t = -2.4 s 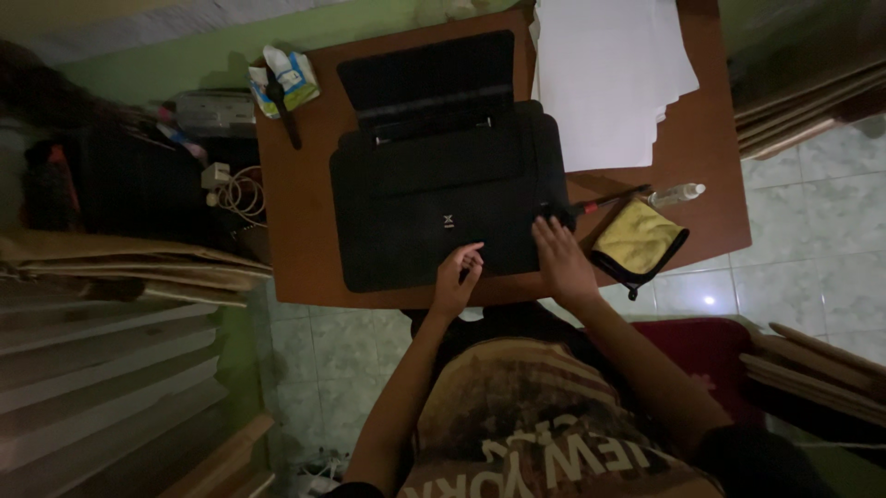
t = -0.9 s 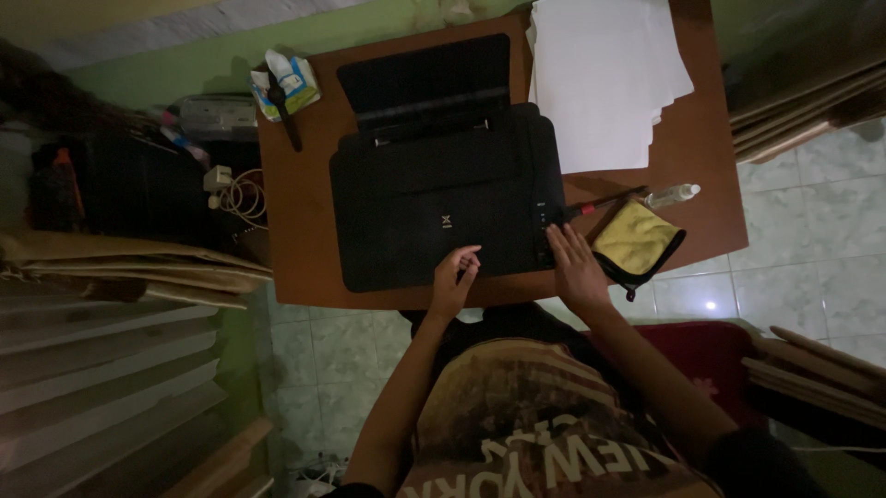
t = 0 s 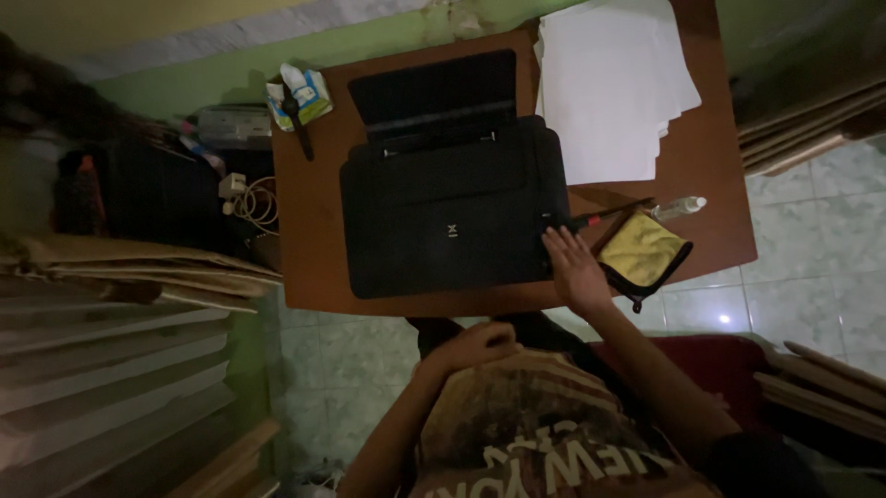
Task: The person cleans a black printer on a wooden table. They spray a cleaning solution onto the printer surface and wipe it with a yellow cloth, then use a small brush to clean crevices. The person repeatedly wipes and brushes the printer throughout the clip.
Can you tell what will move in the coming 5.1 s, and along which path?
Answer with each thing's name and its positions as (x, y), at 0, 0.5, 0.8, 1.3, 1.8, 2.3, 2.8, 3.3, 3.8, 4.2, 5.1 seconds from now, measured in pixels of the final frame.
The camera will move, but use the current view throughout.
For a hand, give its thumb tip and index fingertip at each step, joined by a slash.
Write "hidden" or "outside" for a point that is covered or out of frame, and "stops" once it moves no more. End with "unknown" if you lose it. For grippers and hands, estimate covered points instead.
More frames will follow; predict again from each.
small black cloth: (559, 232) (507, 243) (529, 245) (494, 228) (528, 212) (485, 215) (404, 223) (369, 228) (370, 287) (365, 239) (440, 278)
left hand: (519, 348)/(504, 354) (506, 324)/(492, 331) (488, 314)/(478, 315) (451, 303)/(431, 267) (445, 294)/(426, 243) (447, 294)/(426, 243) (374, 289)/(348, 253) (350, 300)/(329, 267) (350, 304)/(329, 272) (347, 307)/(339, 280) (375, 310)/(361, 281)
right hand: (560, 262)/(546, 235) (509, 275)/(492, 244) (520, 271)/(514, 244) (473, 258)/(478, 222) (502, 232)/(518, 200) (459, 236)/(474, 205) (389, 257)/(387, 222) (361, 262)/(353, 229) (381, 316)/(366, 293) (356, 270)/(353, 238) (428, 311)/(425, 278)

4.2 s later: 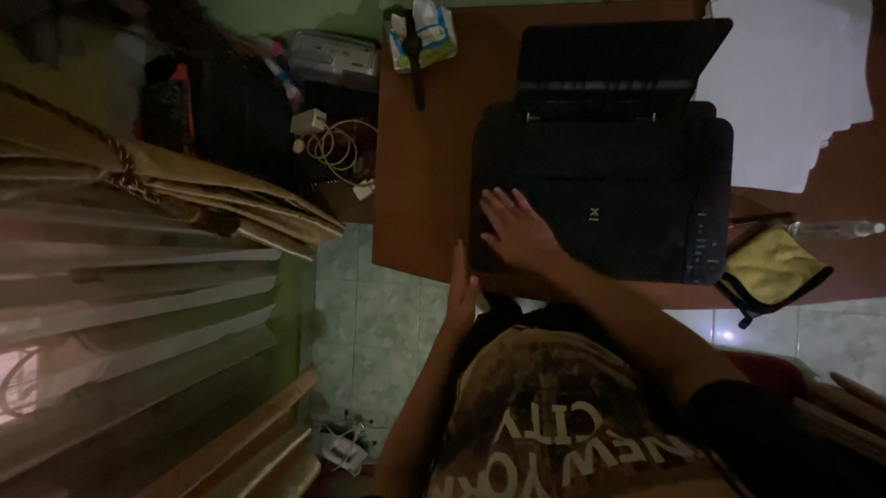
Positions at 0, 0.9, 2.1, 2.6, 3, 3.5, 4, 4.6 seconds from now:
small black cloth: (500, 203) (566, 260) (632, 253) (663, 252) (557, 236) (518, 210) (505, 156) (505, 146)
left hand: (474, 273)/(460, 242) (493, 281)/(477, 247) (546, 291)/(528, 240) (547, 288)/(528, 234) (537, 282)/(517, 228) (509, 264)/(486, 218) (500, 221)/(475, 180) (512, 215)/(479, 170)
right hand: (483, 235)/(485, 200) (546, 291)/(547, 257) (598, 281)/(617, 247) (624, 269)/(653, 241) (533, 270)/(542, 234) (505, 245)/(498, 209) (495, 188)/(485, 158) (498, 178)/(488, 149)

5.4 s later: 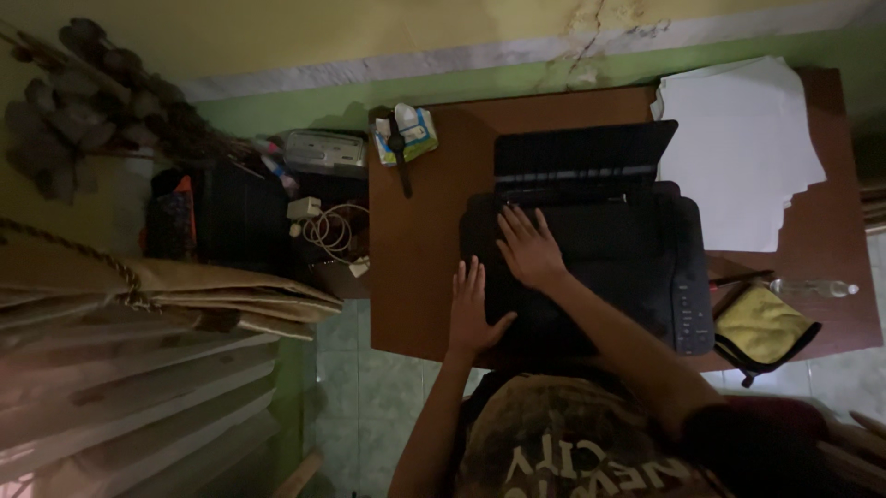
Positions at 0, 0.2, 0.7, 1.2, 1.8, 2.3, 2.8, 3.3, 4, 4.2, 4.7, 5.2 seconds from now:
small black cloth: (518, 219) (519, 222) (547, 263) (651, 259) (558, 264) (617, 291) (684, 307) (686, 352) (664, 340) (711, 343) (699, 308) (726, 295)
left hand: (516, 311)/(480, 263) (516, 311)/(481, 264) (519, 311)/(484, 266) (517, 310)/(484, 266) (525, 309)/(492, 274) (601, 342)/(566, 294) (645, 357)/(626, 299) (650, 367)/(633, 304) stops
right hand: (501, 243)/(503, 213) (501, 247)/(502, 218) (529, 286)/(529, 257) (619, 273)/(636, 243) (533, 297)/(536, 257) (593, 322)/(596, 284) (651, 332)/(669, 298) (666, 376)/(668, 350) (653, 365)/(650, 338) (697, 369)/(694, 345) (675, 335)/(678, 307) (701, 310)/(714, 282)

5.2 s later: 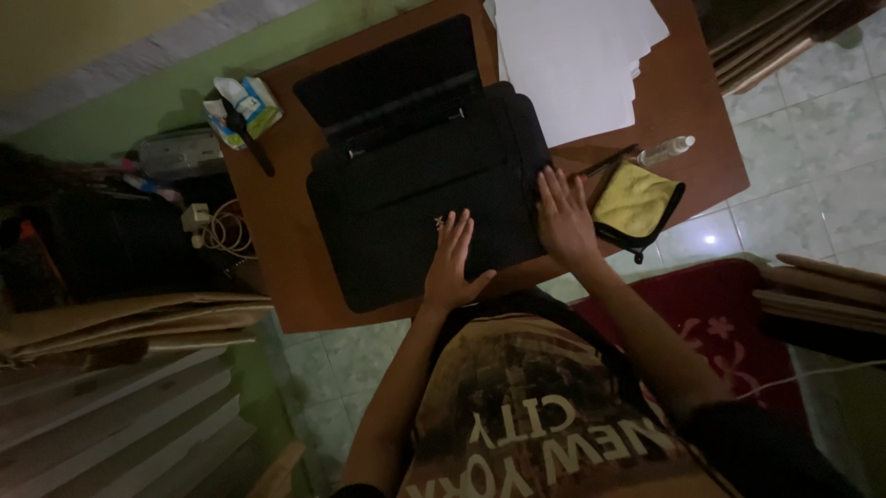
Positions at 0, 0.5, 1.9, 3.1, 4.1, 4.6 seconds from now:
small black cloth: (556, 184) (547, 205) (565, 223) (456, 260) (445, 276) (434, 279)
left hand: (497, 272)/(469, 219) (498, 272)/(470, 219) (497, 273)/(468, 220) (452, 258)/(447, 237) (437, 281)/(435, 277) (435, 293)/(427, 274)
right hand: (540, 205)/(544, 175) (537, 233)/(531, 202) (560, 256)/(555, 223) (482, 264)/(469, 250) (456, 284)/(441, 258) (450, 280)/(442, 277)

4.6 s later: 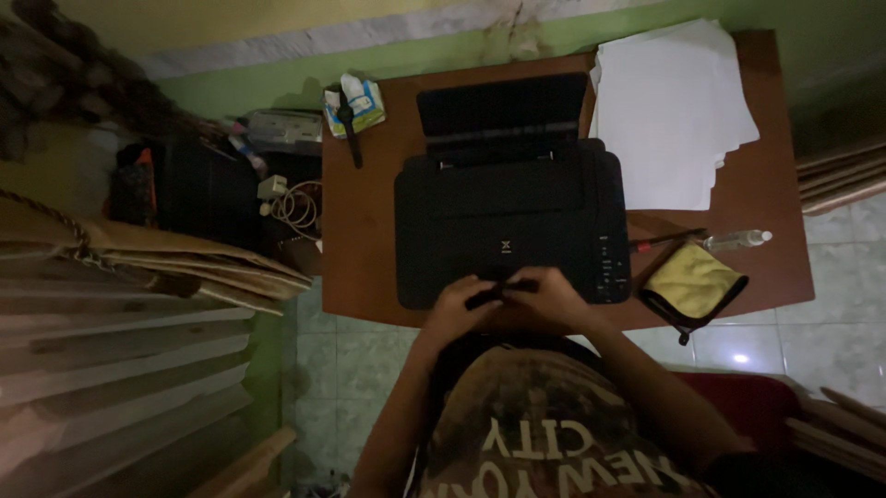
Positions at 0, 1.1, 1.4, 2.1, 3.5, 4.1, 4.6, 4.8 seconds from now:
small black cloth: (498, 289) (507, 282) (504, 274) (521, 222) (493, 184) (484, 185) (593, 190) (604, 188)
left hand: (497, 301)/(494, 282) (473, 295)/(475, 289) (469, 269)/(468, 261) (488, 221)/(490, 202) (466, 217)/(446, 185) (470, 219)/(447, 182) (486, 220)/(466, 183) (493, 218)/(473, 184)
right hand: (512, 294)/(504, 290) (543, 294)/(541, 286) (546, 269)/(543, 264) (553, 257)/(545, 245) (485, 204)/(478, 179) (474, 206)/(473, 183) (570, 207)/(582, 186) (579, 205)/(596, 182)

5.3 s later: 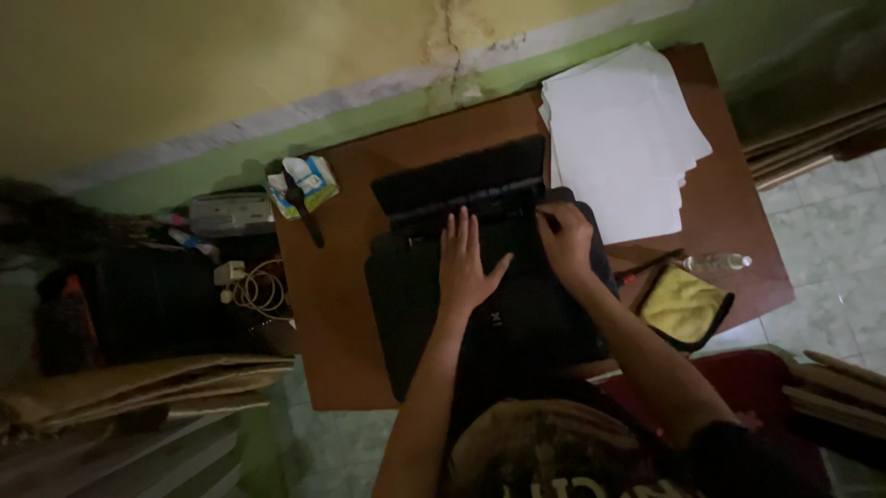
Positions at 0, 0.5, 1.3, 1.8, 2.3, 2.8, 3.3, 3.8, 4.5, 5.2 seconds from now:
small black cloth: (551, 216) (527, 165) (528, 165) (520, 192) (501, 162) (505, 198) (504, 154) (500, 188) (487, 202) (479, 170)
left hand: (512, 255)/(472, 213) (510, 247)/(472, 212) (510, 246)/(473, 213) (512, 246)/(474, 213) (509, 247)/(470, 213) (510, 246)/(472, 212) (511, 246)/(473, 212) (510, 246)/(471, 214) (502, 240)/(464, 213) (491, 238)/(458, 210)
right hand: (541, 215)/(542, 207) (520, 177)/(516, 159) (522, 177)/(516, 158) (515, 198)/(509, 189) (490, 167)/(487, 157) (500, 211)/(495, 199) (493, 161)/(491, 151) (492, 193)/(489, 184) (487, 215)/(479, 203) (470, 184)/(463, 166)

